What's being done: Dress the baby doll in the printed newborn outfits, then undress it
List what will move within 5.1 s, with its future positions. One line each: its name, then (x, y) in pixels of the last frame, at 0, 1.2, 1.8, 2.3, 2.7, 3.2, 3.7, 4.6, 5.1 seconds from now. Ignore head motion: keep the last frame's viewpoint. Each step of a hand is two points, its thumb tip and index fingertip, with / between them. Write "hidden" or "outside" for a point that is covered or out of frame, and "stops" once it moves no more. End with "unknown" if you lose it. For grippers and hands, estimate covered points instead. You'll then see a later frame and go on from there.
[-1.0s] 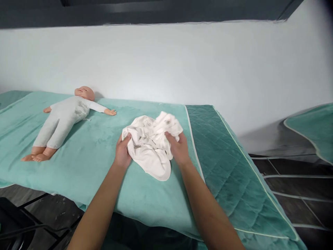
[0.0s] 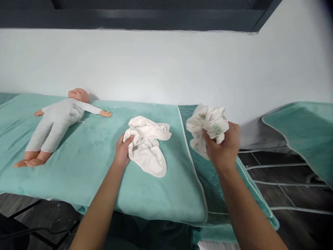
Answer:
white printed baby shirt: (147, 146) (125, 161) (147, 146) (148, 154) (137, 150) (138, 146) (139, 137) (138, 135) (138, 134)
crumpled cream printed baby pants: (208, 128) (204, 157) stops
left hand: (134, 136)/(133, 133) (127, 123)/(128, 118) (92, 123)/(105, 115) (92, 124)/(95, 126) (122, 136)/(124, 130) (128, 130)/(124, 122) (130, 121)/(125, 117) (128, 122)/(124, 118) (129, 130)/(121, 124)
right hand: (201, 133)/(208, 123) (136, 143)/(126, 141) (182, 117)/(177, 118) (197, 119)/(181, 118) (154, 140)/(149, 131) (145, 134)/(149, 124) (142, 124)/(148, 118) (143, 124)/(148, 118) (140, 133)/(147, 125)

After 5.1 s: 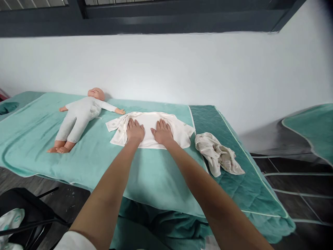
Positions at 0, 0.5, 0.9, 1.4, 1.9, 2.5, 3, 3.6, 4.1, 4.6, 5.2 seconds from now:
white printed baby shirt: (150, 130) (152, 128) (156, 128) (160, 129) (160, 130) (151, 132) (152, 134) (153, 134) stops
right hand: (152, 129)/(158, 121) (154, 139)/(158, 130) (161, 147)/(161, 137) (163, 146)/(163, 149) (161, 143)/(162, 145) (145, 131)/(149, 124) (145, 131)/(149, 124) (145, 131)/(149, 124) (145, 131)/(148, 124) (146, 131)/(148, 125) (189, 128)/(188, 123)

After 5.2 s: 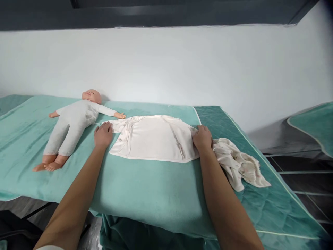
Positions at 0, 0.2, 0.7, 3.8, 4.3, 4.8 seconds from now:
baby doll with white cloth body: (79, 115) (79, 115) (79, 115) (151, 124) (155, 127) (159, 128)
white printed baby shirt: (155, 139) (155, 139) (170, 142) (170, 142) (125, 143) (145, 144)
left hand: (111, 128)/(113, 124) (110, 128)/(112, 125) (90, 127)/(87, 118) (142, 123)/(142, 124) (137, 125)/(139, 125) (130, 125)/(130, 120)
right hand: (198, 132)/(195, 126) (197, 131)/(195, 123) (130, 125)/(129, 119) (200, 115)/(198, 113) (132, 118)/(130, 114) (133, 116)/(135, 112)

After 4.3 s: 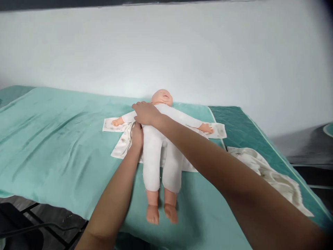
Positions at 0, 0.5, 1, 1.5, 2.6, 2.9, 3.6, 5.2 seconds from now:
baby doll with white cloth body: (162, 128) (166, 129) (177, 136) (177, 136) (166, 130) (160, 128) (162, 128) (163, 129)
white printed baby shirt: (127, 141) (149, 143) (148, 144) (149, 145) (137, 138) (135, 138) (145, 139) (168, 142)
left hand: (142, 125)/(145, 125) (135, 124)/(135, 118) (124, 118)/(124, 119) (141, 114)/(140, 118) (144, 114)/(144, 118) (143, 116)/(144, 118) (146, 122)/(150, 119) (159, 129)/(156, 117)
right hand: (138, 117)/(135, 112) (139, 115)/(141, 109) (141, 121)/(145, 118) (145, 123)/(148, 122) (184, 124)/(185, 114) (175, 126)/(179, 115) (176, 126)/(179, 117) (206, 126)/(201, 123)

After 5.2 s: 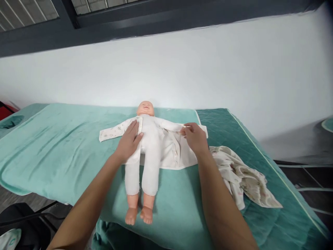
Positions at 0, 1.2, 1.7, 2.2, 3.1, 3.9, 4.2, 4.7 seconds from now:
white printed baby shirt: (165, 146) hidden (175, 143) (147, 138) (143, 139) (147, 139) stops
left hand: (142, 133)/(141, 124) (172, 126)/(175, 126) (174, 131)/(171, 128) (157, 119)/(158, 116) (133, 122)/(135, 119) (106, 137)/(105, 127) (102, 137)/(101, 128) (102, 138)/(103, 128)

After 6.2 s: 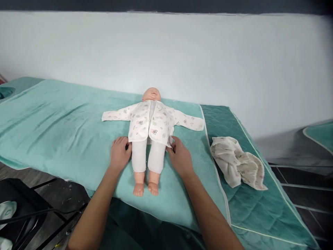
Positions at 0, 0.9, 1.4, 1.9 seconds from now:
baby doll with white cloth body: (151, 120) (151, 120) (153, 120) (159, 116)
white printed baby shirt: (151, 123) (152, 124) (154, 122) (160, 118)
left hand: (130, 143)/(130, 146) (126, 130)/(127, 128) (139, 117)/(138, 118) (144, 112)/(140, 113)
right hand: (168, 147)/(169, 138) (179, 140)/(179, 132) unknown

